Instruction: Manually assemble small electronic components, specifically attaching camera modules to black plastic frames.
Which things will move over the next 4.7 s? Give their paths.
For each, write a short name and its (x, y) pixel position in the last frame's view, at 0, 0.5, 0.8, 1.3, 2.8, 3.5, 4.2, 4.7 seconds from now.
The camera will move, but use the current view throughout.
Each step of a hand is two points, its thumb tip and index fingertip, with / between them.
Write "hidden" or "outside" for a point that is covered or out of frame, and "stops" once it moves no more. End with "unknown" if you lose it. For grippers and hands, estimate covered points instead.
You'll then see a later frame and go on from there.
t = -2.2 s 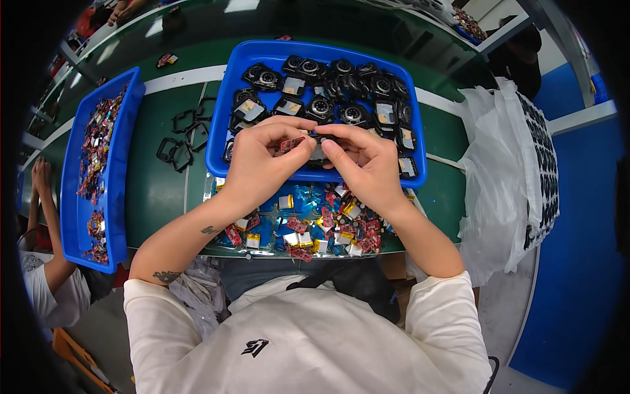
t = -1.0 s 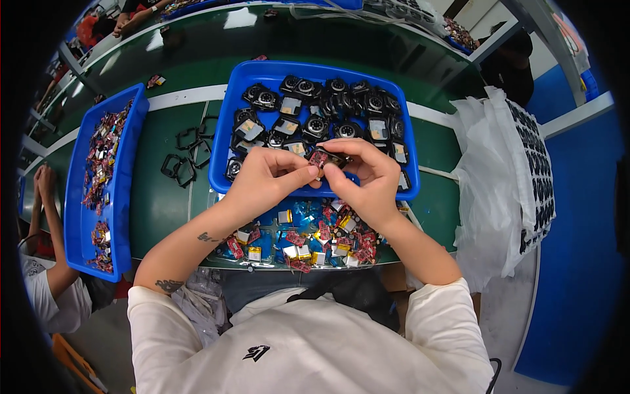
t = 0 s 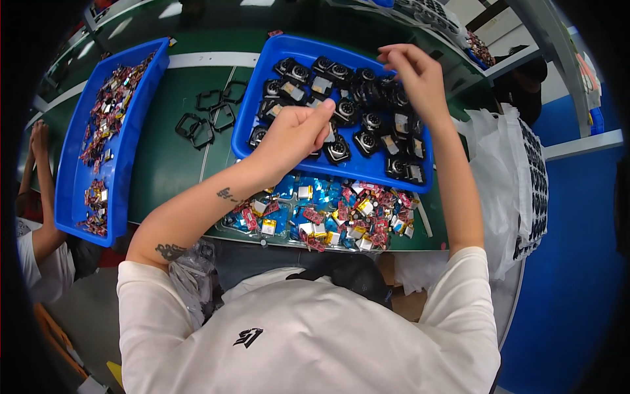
red circuit board with battery: (385, 59) (403, 66) stops
black plastic housing: (389, 62) (402, 67) stops
red circuit board with battery: hidden (333, 177) (354, 161) (343, 126) (329, 155) (319, 138) (319, 142) (320, 155)
black plastic housing: (337, 150) hidden hidden hidden hidden (339, 153) (349, 159) (357, 156)
left hand: (330, 103)/(319, 141) (354, 147)/(347, 149) (345, 168)/(346, 154) (341, 153)/(359, 135) (346, 161)/(347, 157) (325, 114)/(333, 117) (331, 119)/(338, 121) (342, 156)/(343, 153)
right hand: (384, 63)/(381, 62) (350, 176)/(349, 170) (366, 160)/(363, 152) (349, 167)/(364, 152) (371, 159)/(370, 159) (343, 174)/(351, 143) (349, 172)/(345, 148) (359, 155)/(351, 134)

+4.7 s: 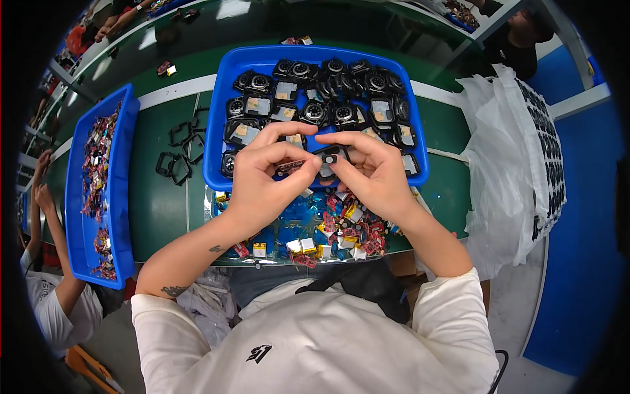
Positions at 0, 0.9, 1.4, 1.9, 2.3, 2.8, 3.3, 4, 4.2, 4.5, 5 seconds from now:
red circuit board with battery: (290, 168) (305, 170) (326, 155) (327, 157) (319, 150) (319, 150) (350, 49) (361, 51) stops
black plastic housing: (331, 161) (332, 163) (343, 151) (338, 154) (326, 151) (325, 150) (357, 53) stops
red circuit board with battery: hidden hidden hidden hidden hidden hidden hidden (297, 259) (302, 244) (326, 166) (331, 165)
left hand: (314, 164)/(315, 161) (320, 167)/(322, 157) (319, 168)/(315, 161) (320, 160)/(313, 150) (321, 155)/(310, 154) (319, 155)/(311, 157) (309, 136)/(311, 139) (275, 106)/(282, 137) (293, 118)/(305, 127) (317, 158)/(322, 145) (325, 179)/(324, 158)
right hand: (333, 159)/(320, 138) (333, 158)/(325, 144) (343, 148)/(338, 134) (338, 158)/(336, 143) (336, 153)/(330, 134) (335, 154)/(331, 137) (364, 47)/(361, 47) (324, 224)/(327, 205) (306, 245)/(307, 233) (337, 169)/(337, 161) (340, 164)/(336, 155)

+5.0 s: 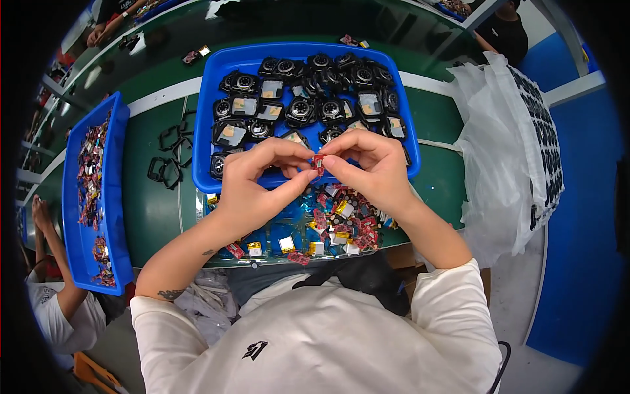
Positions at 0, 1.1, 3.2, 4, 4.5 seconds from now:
red circuit board with battery: (317, 163) (305, 175) (270, 146) (281, 146) (286, 151)
black plastic housing: (295, 142) (295, 142) (295, 142) (316, 115) (322, 124)
left hand: (313, 177)/(311, 155) (303, 177)/(304, 171) (279, 119)/(286, 120) (299, 121)/(307, 123) (302, 131)/(310, 133)
right hand: (328, 160)/(323, 151) (323, 172)/(321, 152) (331, 182)/(318, 178) (312, 142)/(306, 124) (309, 150)/(306, 131)

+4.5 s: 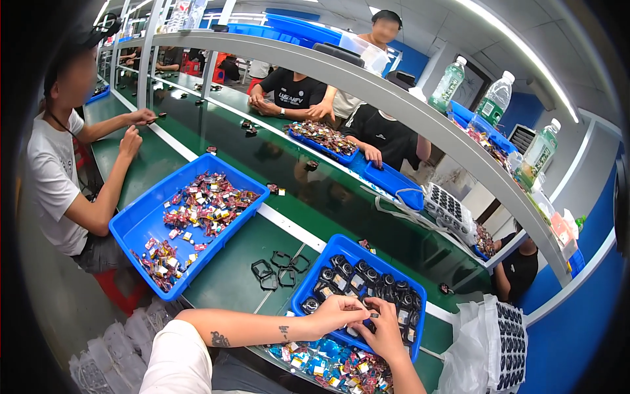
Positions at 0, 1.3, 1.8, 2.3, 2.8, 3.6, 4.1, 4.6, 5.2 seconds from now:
red circuit board with battery: (356, 319) (356, 317) (354, 320) (360, 306) (366, 312) (376, 315) (385, 316) (387, 317) (391, 316)
black plastic housing: (373, 314) (374, 316) (372, 318) (372, 307) (376, 315) (383, 314) (387, 317) (390, 318) (396, 318)
right hand: (356, 325)/(362, 313) (365, 320)/(368, 312) (364, 329)/(364, 321) (371, 313)/(372, 299) (365, 321)/(370, 308) (378, 313)/(379, 308) (373, 316)/(378, 309) (370, 319)/(377, 313) (378, 320)/(375, 314)

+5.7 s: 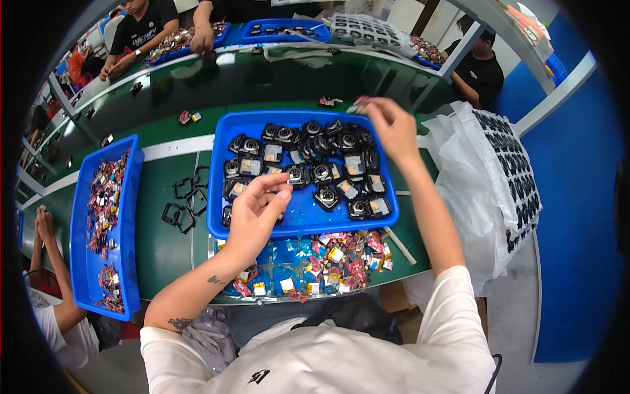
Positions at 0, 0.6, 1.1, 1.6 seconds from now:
red circuit board with battery: (361, 102) (410, 113) (390, 125) (390, 125)
black plastic housing: (365, 107) (410, 115) (388, 127) (388, 127)
red circuit board with battery: hidden hidden (317, 261) (323, 225)
right hand: (370, 109)/(368, 107) (403, 116)/(416, 113) (330, 265)/(331, 250) (327, 228)/(321, 216)

